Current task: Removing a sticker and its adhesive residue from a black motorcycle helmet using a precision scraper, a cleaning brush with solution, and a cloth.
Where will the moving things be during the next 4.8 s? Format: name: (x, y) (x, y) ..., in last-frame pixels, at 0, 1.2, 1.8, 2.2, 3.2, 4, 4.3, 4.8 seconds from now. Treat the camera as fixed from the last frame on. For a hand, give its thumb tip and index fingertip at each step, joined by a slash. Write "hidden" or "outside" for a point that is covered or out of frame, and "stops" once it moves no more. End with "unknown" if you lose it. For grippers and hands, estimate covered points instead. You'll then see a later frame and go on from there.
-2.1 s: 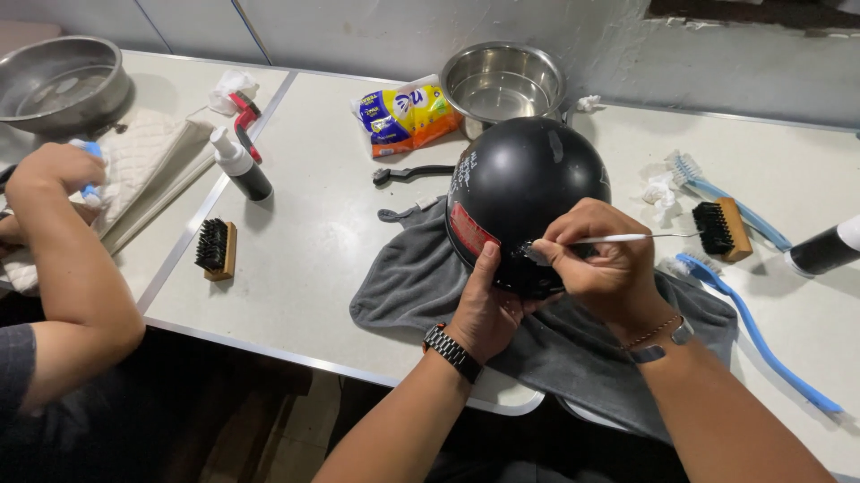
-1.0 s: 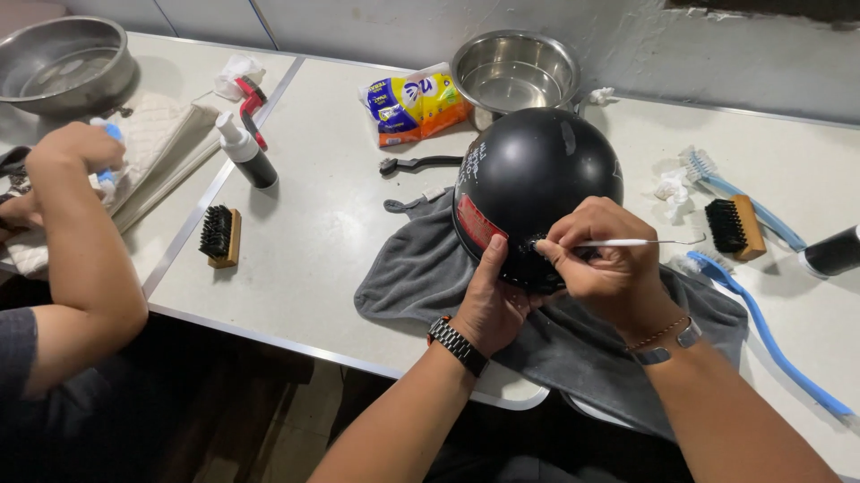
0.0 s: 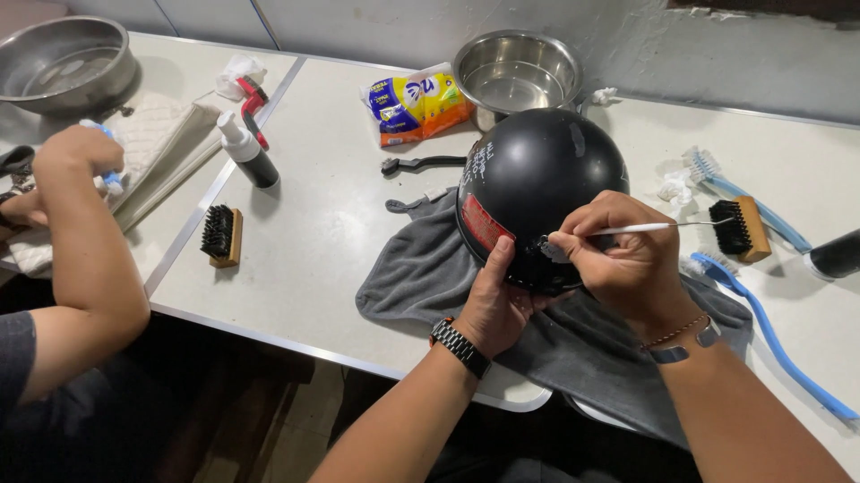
white-handled metal scraper: (633, 229) (629, 236) (628, 238) (638, 235) (662, 261) (665, 265) stops
right hand: (548, 226)/(578, 243) (542, 230)/(575, 246) (543, 231)/(576, 247) (557, 240)/(591, 239) (567, 237)/(605, 247) (571, 238)/(608, 253) (569, 239)/(606, 252) (573, 236)/(601, 261)

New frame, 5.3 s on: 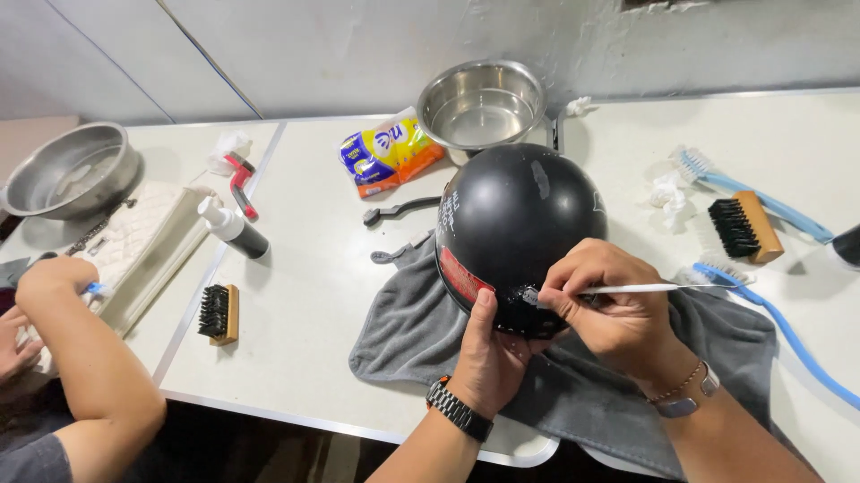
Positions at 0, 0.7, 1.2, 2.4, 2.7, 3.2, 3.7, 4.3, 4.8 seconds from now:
white-handled metal scraper: (629, 288) (658, 300) (637, 300) (616, 304) (623, 308) (616, 311) (631, 300) (641, 295) (622, 301)
left hand: (487, 289)/(526, 267) (491, 301)/(532, 281) (490, 287)/(531, 291) (485, 287)/(525, 293) (489, 286)/(532, 293) (487, 288)/(526, 287) (489, 289)/(527, 285) (486, 286)/(529, 288) (483, 286)/(528, 292)
right hand: (540, 290)/(566, 305) (562, 307)/(589, 308) (545, 296)/(576, 305) (520, 296)/(557, 311) (536, 291)/(568, 309) (525, 300)/(561, 316) (542, 290)/(576, 301) (546, 283)/(581, 294) (528, 292)/(563, 305)

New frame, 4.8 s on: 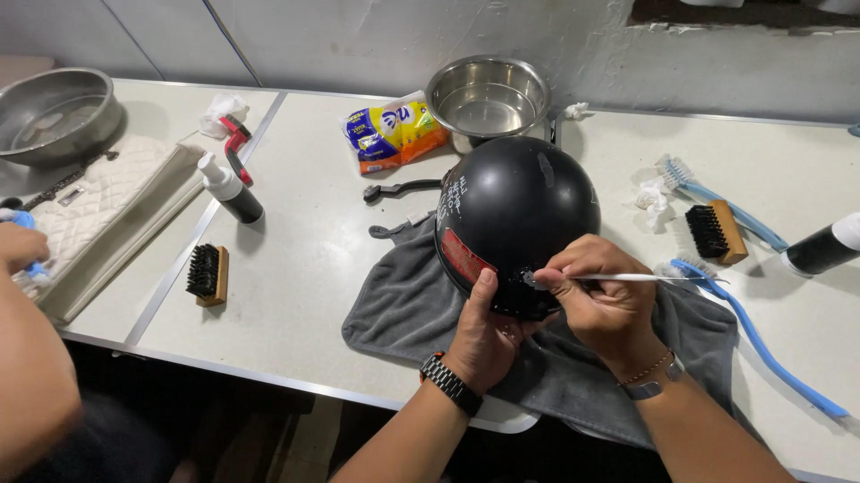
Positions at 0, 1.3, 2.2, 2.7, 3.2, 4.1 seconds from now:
white-handled metal scraper: (619, 278) (621, 270) (632, 258) (625, 259) (613, 260) (627, 267)
left hand: (486, 262)/(526, 272) (484, 262)/(523, 268) (488, 270)/(524, 252) (489, 272)/(523, 253) (485, 273)/(524, 259) (490, 263)/(528, 269)
right hand: (533, 266)/(565, 279) (542, 260)/(573, 271) (549, 254)/(578, 262) (548, 258)/(574, 266) (540, 263)/(563, 274) (549, 258)/(579, 273)

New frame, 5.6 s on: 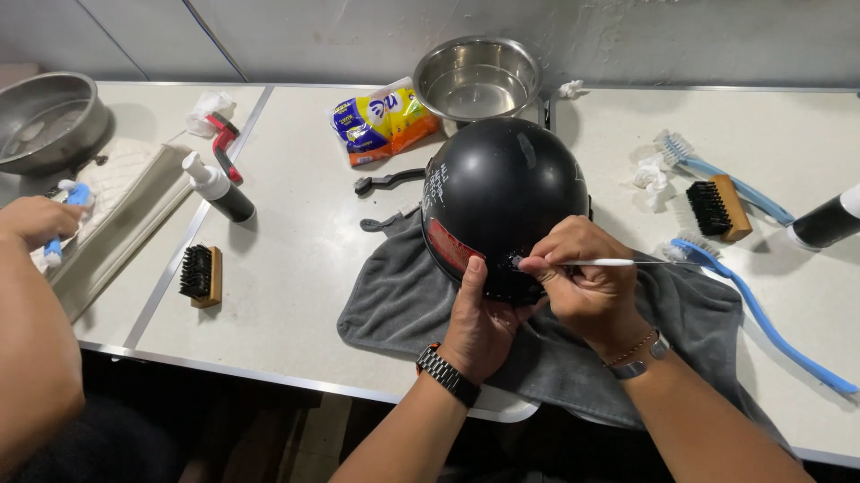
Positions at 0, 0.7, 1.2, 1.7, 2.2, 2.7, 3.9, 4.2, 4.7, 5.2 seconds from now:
white-handled metal scraper: (601, 263) (614, 252) (582, 241) (410, 277) (599, 221) (619, 253) (614, 244) (617, 242) (609, 240) (612, 248)
left hand: (475, 249)/(515, 253) (474, 249)/(518, 250) (469, 250)/(515, 247) (480, 262)/(500, 244) (475, 260)/(505, 236) (473, 250)/(523, 251) (473, 249)/(522, 247) (474, 252)/(518, 252) stops
right hand: (516, 255)/(550, 271) (533, 244)/(563, 258) (511, 253)/(544, 264) (438, 347)/(342, 246) (520, 248)/(543, 246) (530, 245)/(559, 258) (531, 236)/(558, 252) (536, 234)/(562, 251) (530, 235)/(556, 251) (531, 239)/(557, 254)

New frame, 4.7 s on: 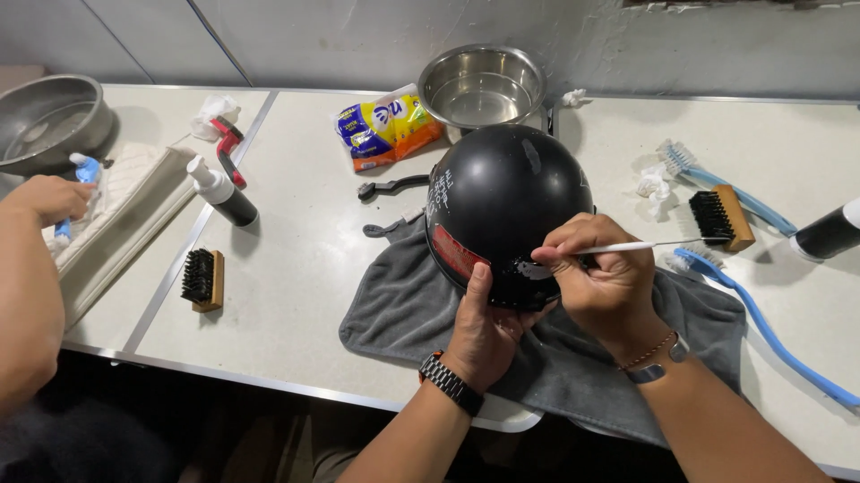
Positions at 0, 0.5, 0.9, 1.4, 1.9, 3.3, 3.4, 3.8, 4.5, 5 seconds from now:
white-handled metal scraper: (614, 248) (617, 256) (619, 258) (607, 257) (604, 261) (609, 256) (611, 258) (603, 257) (590, 264) (601, 260)
right hand: (534, 242)/(560, 258) (535, 245)/(562, 262) (537, 243)/(566, 262) (527, 244)/(555, 265) (524, 250)/(554, 268) (527, 247)/(555, 262) (531, 247)/(559, 263) (521, 250)/(551, 268) (518, 258)/(548, 277) (520, 250)/(550, 268)

